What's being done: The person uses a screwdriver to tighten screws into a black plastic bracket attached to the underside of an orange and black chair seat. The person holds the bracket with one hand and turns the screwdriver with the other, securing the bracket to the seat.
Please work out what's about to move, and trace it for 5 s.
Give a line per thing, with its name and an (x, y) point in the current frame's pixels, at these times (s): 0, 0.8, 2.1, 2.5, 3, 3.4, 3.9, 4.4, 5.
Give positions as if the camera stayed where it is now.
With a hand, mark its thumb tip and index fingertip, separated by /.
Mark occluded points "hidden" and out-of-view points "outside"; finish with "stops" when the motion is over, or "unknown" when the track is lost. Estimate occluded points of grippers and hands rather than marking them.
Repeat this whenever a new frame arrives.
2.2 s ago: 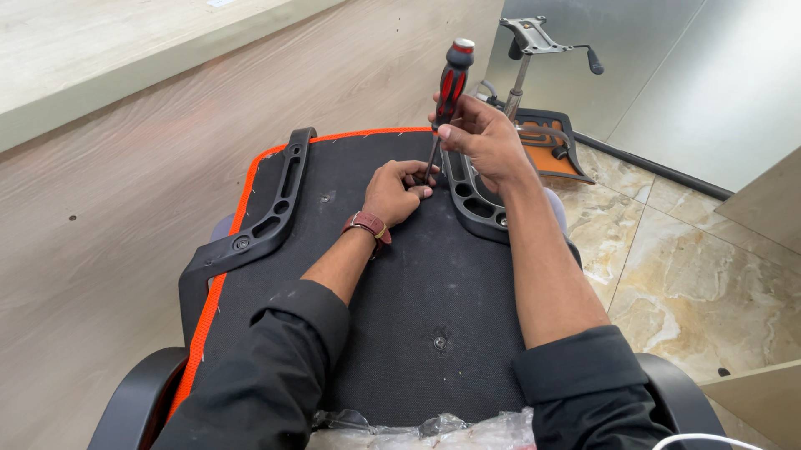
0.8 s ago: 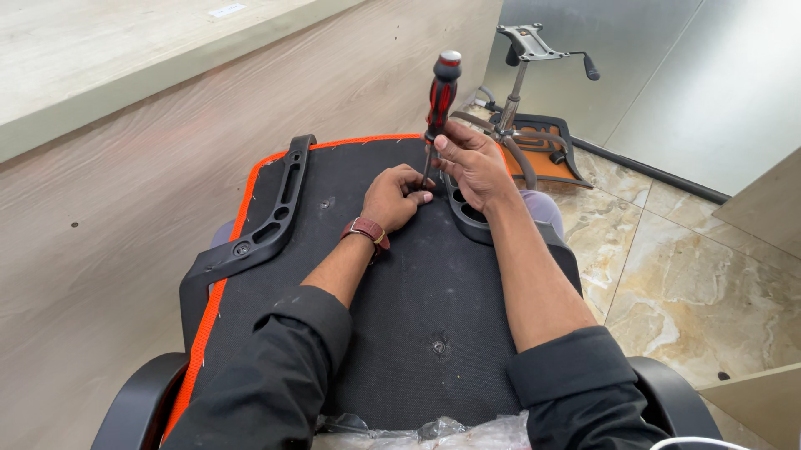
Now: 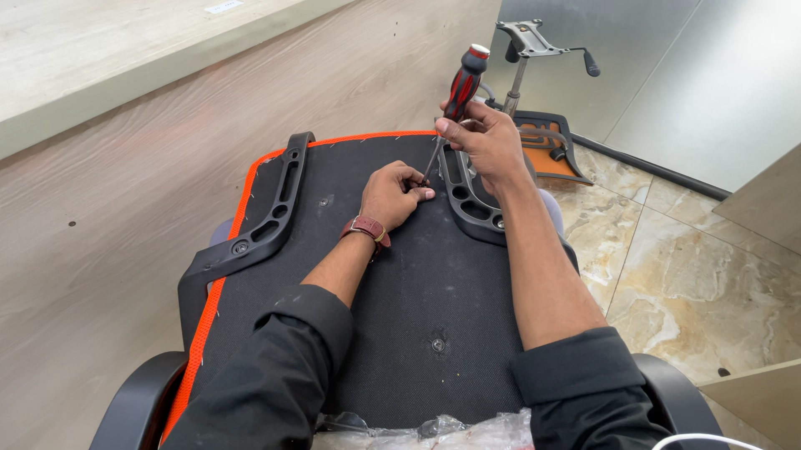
right hand: (435, 123)/(440, 108) (439, 131)/(442, 100) (426, 134)/(433, 105) (426, 135)/(433, 108) (423, 137)/(428, 108) (424, 132)/(429, 109) stops

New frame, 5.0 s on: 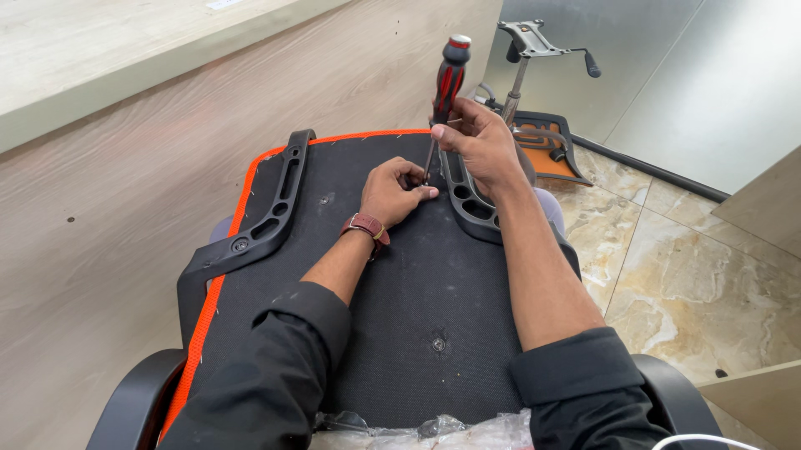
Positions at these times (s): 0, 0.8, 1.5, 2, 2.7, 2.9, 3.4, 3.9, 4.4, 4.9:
red and black screwdriver: (444, 101) (459, 102) (452, 99) (451, 100) (453, 100) (450, 99) (448, 98) (449, 98) (461, 102) (461, 100)
right hand: (431, 129)/(435, 103) (429, 130)/(438, 102) (439, 128)/(440, 98) (432, 129)/(441, 93) (429, 129)/(439, 99) (434, 129)/(440, 93) (433, 126)/(439, 91) (437, 128)/(439, 97) (430, 130)/(441, 94) (434, 122)/(446, 90)

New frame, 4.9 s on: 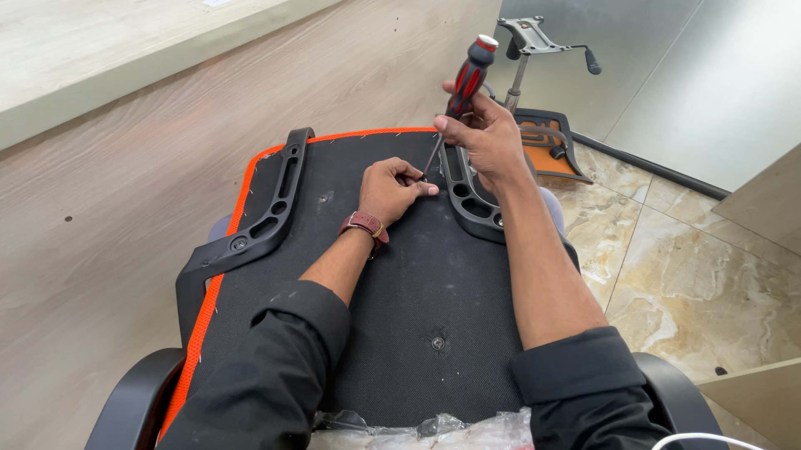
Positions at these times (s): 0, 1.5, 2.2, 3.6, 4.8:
red and black screwdriver: (459, 99) (455, 100) (457, 98) (448, 100) (438, 96)
right hand: (432, 121)/(444, 88) (432, 123)/(439, 97) (430, 127)/(440, 94) (423, 144)/(430, 116) (422, 152)/(422, 139)

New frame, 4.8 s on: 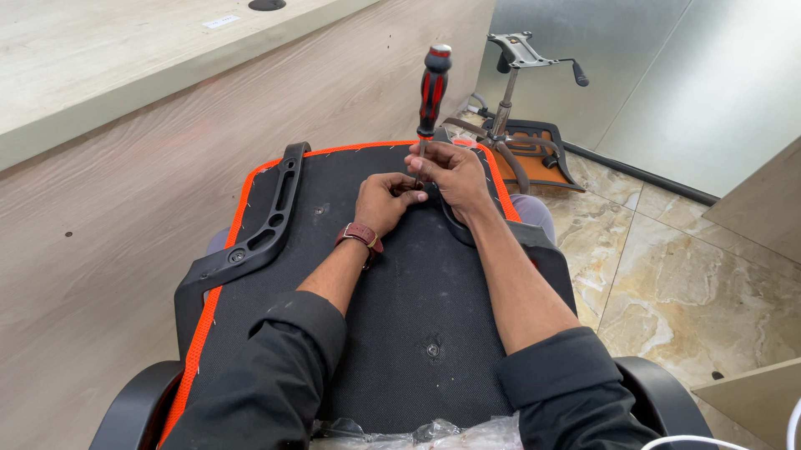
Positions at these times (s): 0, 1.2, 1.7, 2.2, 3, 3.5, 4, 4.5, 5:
red and black screwdriver: (429, 110) (390, 123) (450, 112) stops
left hand: (425, 196)/(419, 184) (412, 185)/(413, 181) (426, 181)/(430, 169) (421, 182)/(427, 176) (424, 191)/(423, 179) (425, 192)/(424, 184) stops
right hand: (415, 164)/(414, 151) (401, 175)/(400, 153) (422, 147)/(428, 120) (429, 142)/(430, 103) (424, 138)/(436, 111) (418, 138)/(428, 114) (422, 134)/(435, 112) (422, 138)/(439, 104) (424, 139)/(434, 116)

